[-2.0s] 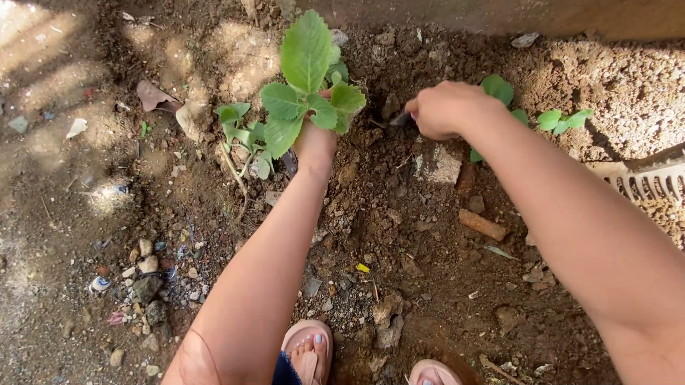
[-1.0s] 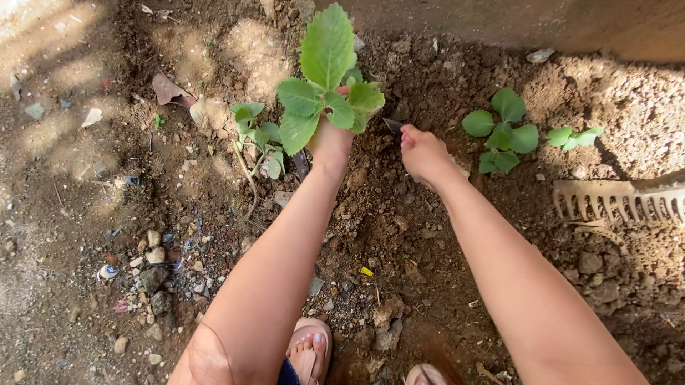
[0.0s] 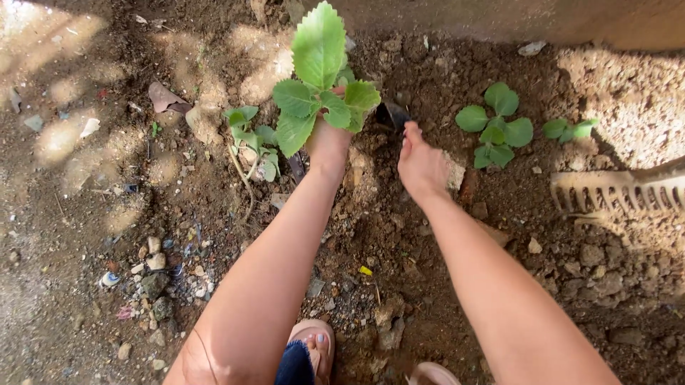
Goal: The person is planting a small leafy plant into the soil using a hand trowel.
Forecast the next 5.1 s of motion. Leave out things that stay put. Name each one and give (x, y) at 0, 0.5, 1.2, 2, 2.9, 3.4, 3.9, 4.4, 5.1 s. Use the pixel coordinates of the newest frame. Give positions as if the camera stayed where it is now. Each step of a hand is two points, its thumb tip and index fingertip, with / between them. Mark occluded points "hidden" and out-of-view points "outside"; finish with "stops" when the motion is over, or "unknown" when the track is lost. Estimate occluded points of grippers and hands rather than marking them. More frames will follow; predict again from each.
hand trowel with pink handle: (399, 119) (430, 105) (413, 126) (415, 109) (395, 108) (410, 127) (392, 102) (413, 108) (399, 127)
leafy cutting with a long serrated leaf: (321, 91) (318, 86) (321, 87) (319, 91) (311, 84) (309, 88) (307, 85) (314, 87) (339, 89)
left hand: (344, 98)/(349, 91) (340, 91)/(344, 86) (346, 92)/(348, 84) (344, 99)/(345, 91) (339, 92)/(340, 88) (338, 99)/(338, 94) (334, 96)/(334, 88) (340, 97)/(342, 89) (359, 102)/(358, 96)
right hand: (407, 140)/(407, 123) (440, 117)/(445, 106) (419, 134)/(418, 121) (430, 124)/(428, 113) (427, 123)/(408, 114) (450, 147)/(415, 124) (413, 111)/(397, 100) (459, 113)/(425, 106) (435, 149)/(403, 127)

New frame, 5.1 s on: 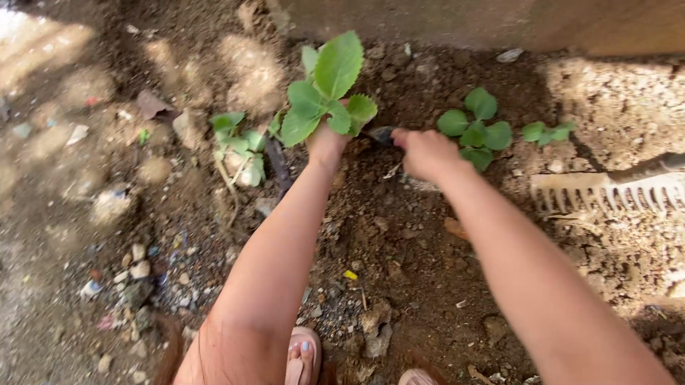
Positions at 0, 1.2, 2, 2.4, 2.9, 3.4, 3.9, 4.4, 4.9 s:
hand trowel with pink handle: (386, 136) (384, 127) (420, 59) (398, 81) (400, 119) (376, 168) (427, 130) (406, 138) (426, 112)
leafy cutting with a long serrated leaf: (327, 98) (321, 95) (333, 96) (341, 99) (334, 112) (321, 104) (328, 110) stops
left hand: (347, 112)/(347, 105) (317, 110)/(324, 102) (336, 111)/(328, 103) (334, 117)/(329, 102) (330, 134)/(323, 119) (340, 121)/(336, 119) (339, 126)/(331, 123) (343, 134)/(330, 127) (342, 132)/(333, 127)
right hand: (423, 157)/(391, 136) (399, 156)/(390, 131) (430, 78)/(439, 50) (406, 101)/(411, 76) (409, 142)/(409, 116) (392, 183)/(385, 167) (439, 143)/(436, 128) (426, 154)/(420, 146) (432, 134)/(440, 120)

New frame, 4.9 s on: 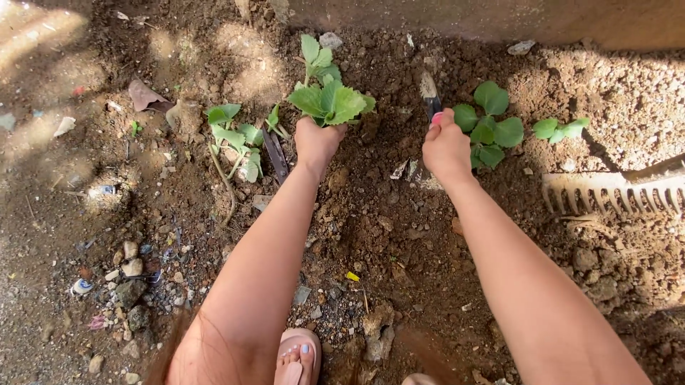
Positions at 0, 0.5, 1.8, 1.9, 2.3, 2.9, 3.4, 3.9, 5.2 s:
hand trowel with pink handle: (432, 104) (450, 74) (395, 91) (394, 101) (402, 82) (410, 145) (401, 116) (401, 122) (389, 127)
left hand: (345, 124)/(334, 119) (344, 124)/(338, 116) (345, 127)/(341, 119) (344, 126)/(341, 117) (345, 120)/(338, 114) (344, 120)/(334, 113) (338, 121)/(335, 115) (332, 128)/(323, 113) (326, 120)/(313, 90)
right hand: (439, 127)/(447, 112) (457, 101)/(464, 75) (408, 124)/(404, 96) (406, 128)/(407, 96) (413, 106)/(414, 76) (431, 173)/(423, 145) (416, 145)/(415, 115) (406, 152)/(405, 118) (394, 147)/(404, 138)

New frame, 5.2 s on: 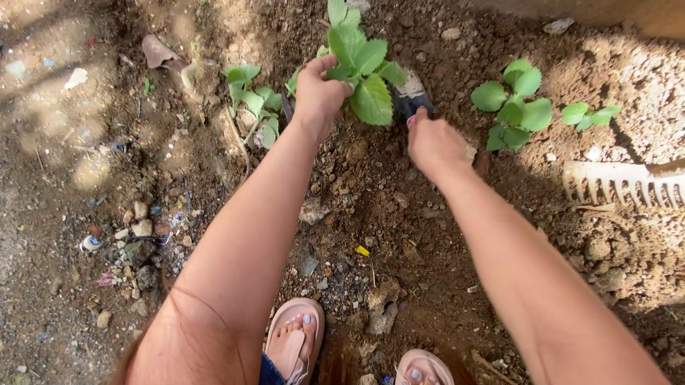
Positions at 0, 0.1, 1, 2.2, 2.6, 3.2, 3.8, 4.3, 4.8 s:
hand trowel with pink handle: (412, 103) (415, 104) (438, 90) (486, 92) (566, 89) outside (639, 145) (534, 97) (423, 82)
leafy cutting with rounded leaves: (341, 15) (341, 15) (341, 15) (366, 14) outside outside outside outside outside
left hand: (348, 90)/(335, 58) (353, 92)/(338, 62) (241, 47)/(249, 34) (355, 33)/(352, 48) (330, 7)/(333, 40) outside outside outside outside
right hand: (416, 124)/(426, 116) (409, 127)/(419, 114) (453, 118)/(468, 89) (491, 122)/(511, 105) (569, 129)/(590, 110) outside (637, 182)/(641, 180) (541, 130)/(548, 110) (431, 100)/(443, 74)

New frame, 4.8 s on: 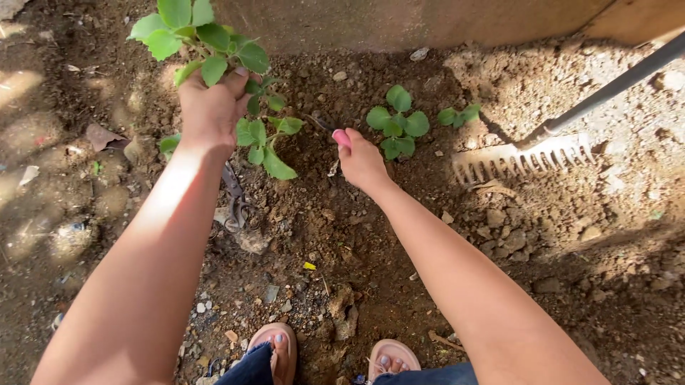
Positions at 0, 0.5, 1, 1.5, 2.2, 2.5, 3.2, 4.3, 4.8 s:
hand trowel with pink handle: (331, 132) (439, 107) (681, 167) outside hidden hidden hidden hidden hidden
leafy cutting with rounded leaves: (203, 45) outside hidden hidden hidden hidden hidden hidden hidden
left hand: (241, 71)/(237, 56) (315, 43)/(308, 9) outside unknown
right hand: (340, 144)/(346, 122) (457, 124)/(449, 123) outside/(682, 202) outside unknown

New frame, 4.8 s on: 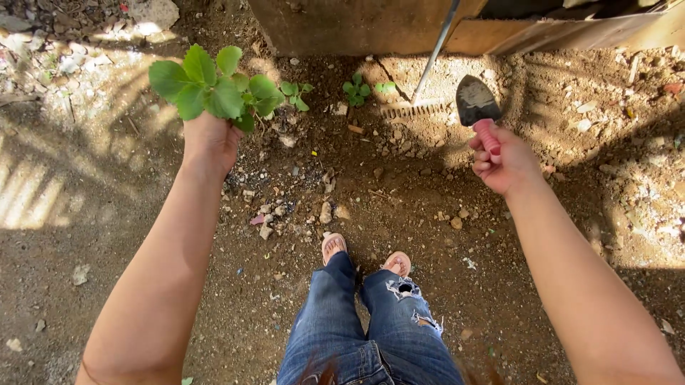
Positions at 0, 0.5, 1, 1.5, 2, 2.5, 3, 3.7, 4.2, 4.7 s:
hand trowel with pink handle: (481, 114) (442, 96) (433, 58) (409, 41) (359, 48) (339, 63) (334, 67) (336, 76) (343, 57) (334, 71)
leafy cutting with rounded leaves: (214, 88) (187, 63) (219, 28) (263, 7) (267, 23) (278, 46) (288, 48) (304, 47) (297, 50) (299, 49)
left hand: (226, 86)/(228, 83) (201, 64)/(204, 61) (230, 34)/(227, 32) (265, 10)/(266, 7) (269, 31)/(272, 29) (279, 49)/(280, 48) (288, 49)/(290, 48) (306, 53)/(307, 52) stops
right hand: (492, 127)/(480, 128) (451, 111)/(443, 113) (445, 71)/(439, 75) (419, 51)/(415, 57) (364, 54)/(367, 56) (343, 70)/(345, 60) (341, 70)/(341, 66) (335, 85)/(338, 75) (345, 57)/(349, 58) (343, 75)/(340, 73)

